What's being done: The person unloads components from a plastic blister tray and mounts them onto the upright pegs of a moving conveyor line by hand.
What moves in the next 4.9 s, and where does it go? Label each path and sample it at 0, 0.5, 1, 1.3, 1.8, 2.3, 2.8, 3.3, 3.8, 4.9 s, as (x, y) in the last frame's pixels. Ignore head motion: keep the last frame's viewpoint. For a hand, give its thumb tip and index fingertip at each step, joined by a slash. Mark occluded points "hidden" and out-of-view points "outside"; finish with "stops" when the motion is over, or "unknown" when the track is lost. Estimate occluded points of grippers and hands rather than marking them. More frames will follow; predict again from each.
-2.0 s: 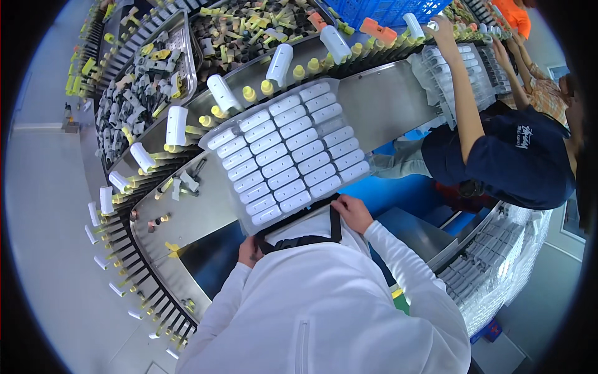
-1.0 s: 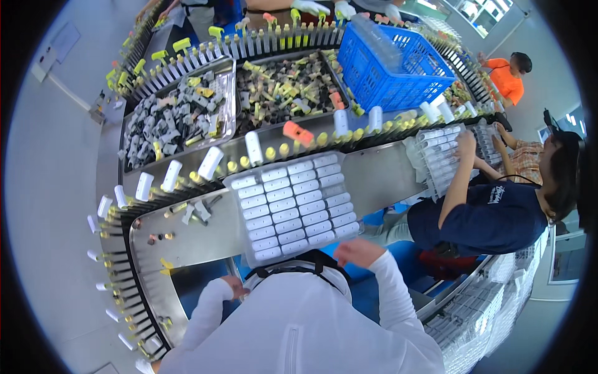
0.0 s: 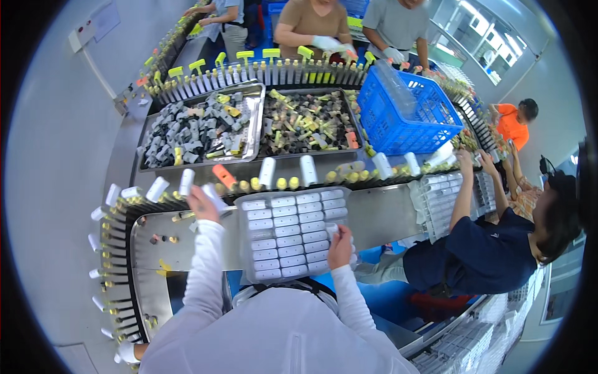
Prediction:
white oblong plastic shell: (214, 197) (183, 167) (148, 190) (148, 190) (148, 190) (148, 190) hidden hidden hidden hidden
white oblong plastic shell: (333, 232) (294, 169) (251, 175) (251, 175) (251, 175) (251, 175) (251, 175) (251, 175) (251, 175) hidden
white oblong plastic shell: hidden hidden hidden hidden (263, 215) (245, 221) (277, 215) stops
white oblong plastic shell: hidden hidden hidden hidden (310, 219) (307, 228) (297, 234) (296, 240) (311, 229) (408, 150)
left hand: (193, 187)/(199, 191) (192, 162)/(182, 165) (190, 209)/(188, 208) (275, 225)/(271, 217) (268, 221)/(265, 210) (248, 220)/(242, 212) (284, 215)/(273, 208) stops
right hand: (333, 231)/(336, 224) (298, 175)/(295, 158) (301, 225)/(306, 216) (303, 231)/(309, 222) (305, 222)/(317, 215) (302, 232)/(311, 222) (298, 243)/(300, 229) (295, 245)/(298, 232) (304, 235)/(308, 229) (406, 152)/(414, 145)

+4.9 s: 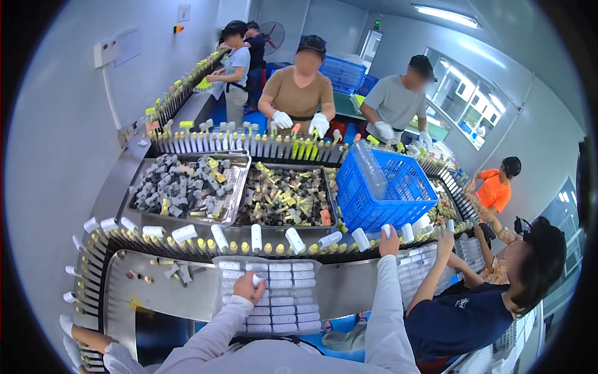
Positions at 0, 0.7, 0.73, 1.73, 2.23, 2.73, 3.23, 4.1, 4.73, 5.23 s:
white oblong plastic shell: (256, 280) (261, 278) (260, 279) (261, 278) (315, 229) (275, 236) (237, 235) stops
white oblong plastic shell: (387, 231) (345, 240) (345, 240) (345, 240) (345, 240) (345, 240) (345, 240) (345, 240) hidden hidden
white oblong plastic shell: hidden (310, 289) (309, 290) (336, 297) (324, 296) (335, 291) (333, 294) (399, 257) (377, 239) (328, 246)
left hand: (263, 283)/(255, 275) (264, 281)/(257, 273) (264, 281)/(257, 272) (260, 280)/(254, 271) (314, 235)/(304, 226) (268, 236)/(255, 229) (232, 247)/(217, 237) (283, 286)/(280, 278) stops
right hand: (384, 232)/(393, 226) (299, 300)/(310, 288) (299, 299)/(309, 289) (304, 307)/(314, 301) (297, 305)/(304, 296) (298, 303)/(305, 295) (298, 303)/(305, 295) (351, 268)/(356, 263) (344, 240)/(351, 237) (303, 276)/(317, 264)

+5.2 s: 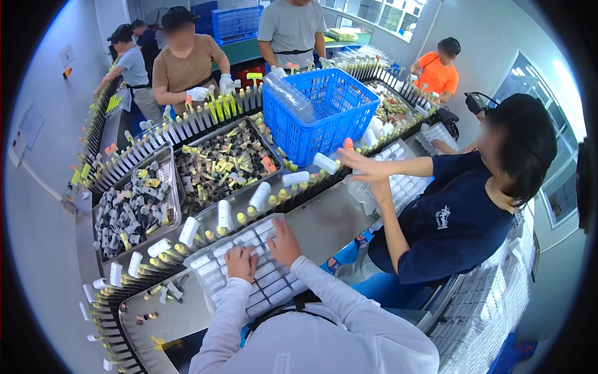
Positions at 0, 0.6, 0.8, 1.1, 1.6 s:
white oblong plastic shell: (254, 252) (245, 252) (243, 250) (239, 241) (230, 198)
white oblong plastic shell: hidden (270, 245) (267, 250) (271, 260) (261, 260)
left hand: (254, 258)/(251, 250) (257, 256)/(252, 248) (256, 256)/(252, 249) (242, 243)/(238, 238) (229, 197)/(223, 193)
right hand: (266, 238)/(272, 219) (266, 249)/(271, 232) (266, 257)/(271, 240) (264, 269)/(266, 255) (256, 270)/(258, 256)

